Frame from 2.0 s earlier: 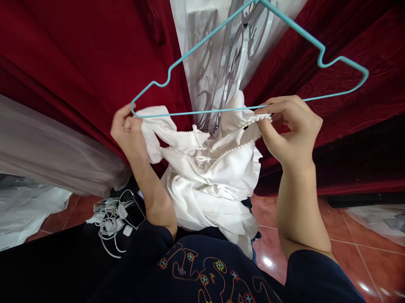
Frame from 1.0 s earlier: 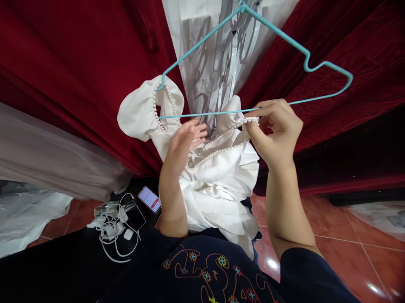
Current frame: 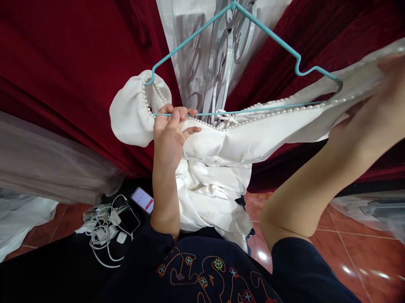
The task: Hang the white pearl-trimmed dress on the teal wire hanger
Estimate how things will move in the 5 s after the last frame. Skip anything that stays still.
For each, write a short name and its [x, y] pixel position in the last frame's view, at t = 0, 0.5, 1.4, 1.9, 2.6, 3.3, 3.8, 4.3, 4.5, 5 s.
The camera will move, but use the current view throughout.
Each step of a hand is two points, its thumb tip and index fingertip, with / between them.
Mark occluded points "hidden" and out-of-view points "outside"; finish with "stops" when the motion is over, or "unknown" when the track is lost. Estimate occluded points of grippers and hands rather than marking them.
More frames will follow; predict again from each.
white pearl-trimmed dress: hidden hidden [209, 166] [207, 164] [210, 166] [212, 164] [208, 167] [207, 180] [205, 183] [202, 175]
teal wire hanger: [231, 66] [228, 66] [230, 67] [230, 68] [231, 64] [227, 66] [222, 66] [231, 69] stops
left hand: [180, 108]/[173, 113] [181, 114]/[175, 114] [141, 89]/[139, 83] [112, 106]/[113, 100] [171, 113]/[180, 106] [172, 118]/[184, 116] [175, 115]/[180, 114] [163, 126]/[170, 118] [128, 140]/[128, 129] [104, 55]/[114, 42]

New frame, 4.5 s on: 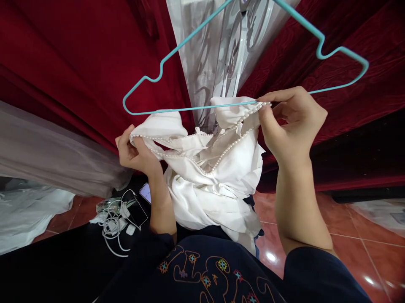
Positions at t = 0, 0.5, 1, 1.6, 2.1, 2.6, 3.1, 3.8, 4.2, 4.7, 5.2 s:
white pearl-trimmed dress: [212, 181] [208, 173] [206, 172] [208, 173] [217, 162] [218, 160] [214, 163] [213, 162] [212, 165] [218, 168] [218, 170]
teal wire hanger: [244, 59] [244, 57] [239, 55] [249, 55] [238, 49] [235, 47] [233, 51] [234, 52] [233, 53] [226, 52] [204, 51]
left hand: [135, 137]/[134, 125] [110, 50]/[119, 35] unknown
right hand: [265, 106]/[259, 105] [260, 111]/[256, 106] [256, 112]/[254, 107] [261, 109]/[260, 108] [388, 92]/outside [371, 16]/[400, 3] [257, 99]/[251, 98] [244, 104]/[244, 103] [240, 103]/[244, 104] [246, 103]/[246, 104] [282, 78]/[280, 67]

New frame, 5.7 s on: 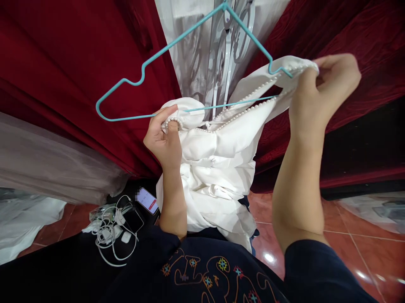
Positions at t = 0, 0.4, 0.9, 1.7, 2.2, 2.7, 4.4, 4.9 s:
white pearl-trimmed dress: [211, 168] [212, 177] [206, 184] [200, 181] [199, 177] [198, 178] [218, 165] [216, 166]
teal wire hanger: [209, 66] [222, 68] [216, 68] [224, 67] [226, 67] [227, 67] [229, 64] [223, 66]
left hand: [173, 118]/[175, 109] [182, 123]/[184, 112] [161, 136]/[164, 133] [86, 84]/[69, 54] outside [130, 4]/[132, 40] [185, 115]/[188, 124] [181, 113]/[185, 120]
right hand: [306, 78]/[304, 70] [270, 131]/[274, 127] [240, 129]/[239, 125] [239, 128]/[239, 124] [238, 127]/[239, 124] [237, 125]/[238, 123] [384, 66]/[388, 86] unknown

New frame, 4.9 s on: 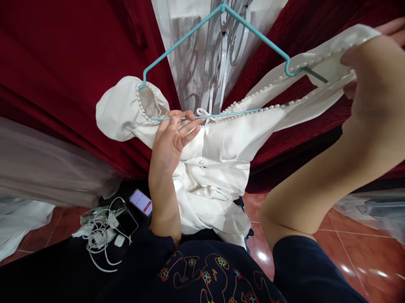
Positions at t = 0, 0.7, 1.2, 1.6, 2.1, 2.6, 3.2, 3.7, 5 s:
white pearl-trimmed dress: [212, 167] [207, 169] [201, 169] [203, 166] [202, 170] [203, 170] [208, 167] [207, 180] [197, 173]
left hand: [177, 113]/[181, 121] [173, 119]/[188, 120] [146, 102]/[136, 82] [112, 92]/[118, 84] [129, 133]/[126, 129] [150, 118]/[135, 121] [146, 113]/[130, 122] [155, 118]/[137, 125] unknown

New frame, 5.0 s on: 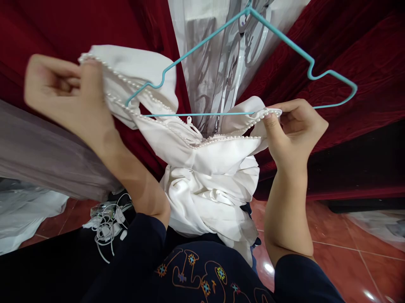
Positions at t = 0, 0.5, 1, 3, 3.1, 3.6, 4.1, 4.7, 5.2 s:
white pearl-trimmed dress: [206, 175] [209, 175] [217, 173] [220, 174] [217, 174] [215, 171] [211, 169] [212, 175] [217, 173]
teal wire hanger: [242, 69] [241, 71] [240, 69] [232, 70] [235, 70] [239, 69] [239, 70] [236, 70] [233, 67]
right hand: [265, 114]/[265, 114] [264, 115]/[264, 114] [266, 114]/[265, 114] [290, 89]/[330, 54] [299, 103]/[336, 74] [247, 125]/[244, 115] [246, 119]/[244, 116] [245, 119]/[242, 116] [288, 80]/[307, 57]

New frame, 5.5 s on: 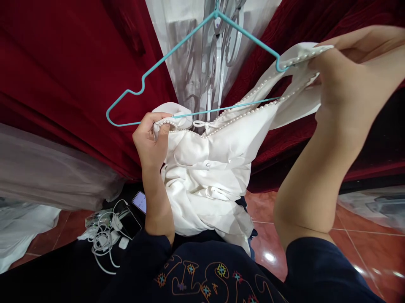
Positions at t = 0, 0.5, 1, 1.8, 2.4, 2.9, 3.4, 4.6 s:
white pearl-trimmed dress: [209, 168] [207, 184] [199, 184] [205, 177] [208, 177] [208, 168] [206, 170] [202, 171]
teal wire hanger: [213, 69] [214, 69] [219, 69] [224, 71] [221, 71] [218, 71] [219, 71] [214, 72]
left hand: [169, 120]/[171, 120] [170, 119]/[170, 119] [118, 129]/[110, 126] [178, 95]/[186, 95] [196, 120]/[211, 117] [191, 120]/[209, 117] [198, 119]/[210, 115] [138, 136]/[136, 132]
right hand: [309, 63]/[310, 52] [257, 111]/[259, 100] [247, 115]/[240, 107] [249, 116]/[245, 108] [287, 127]/[297, 122] unknown

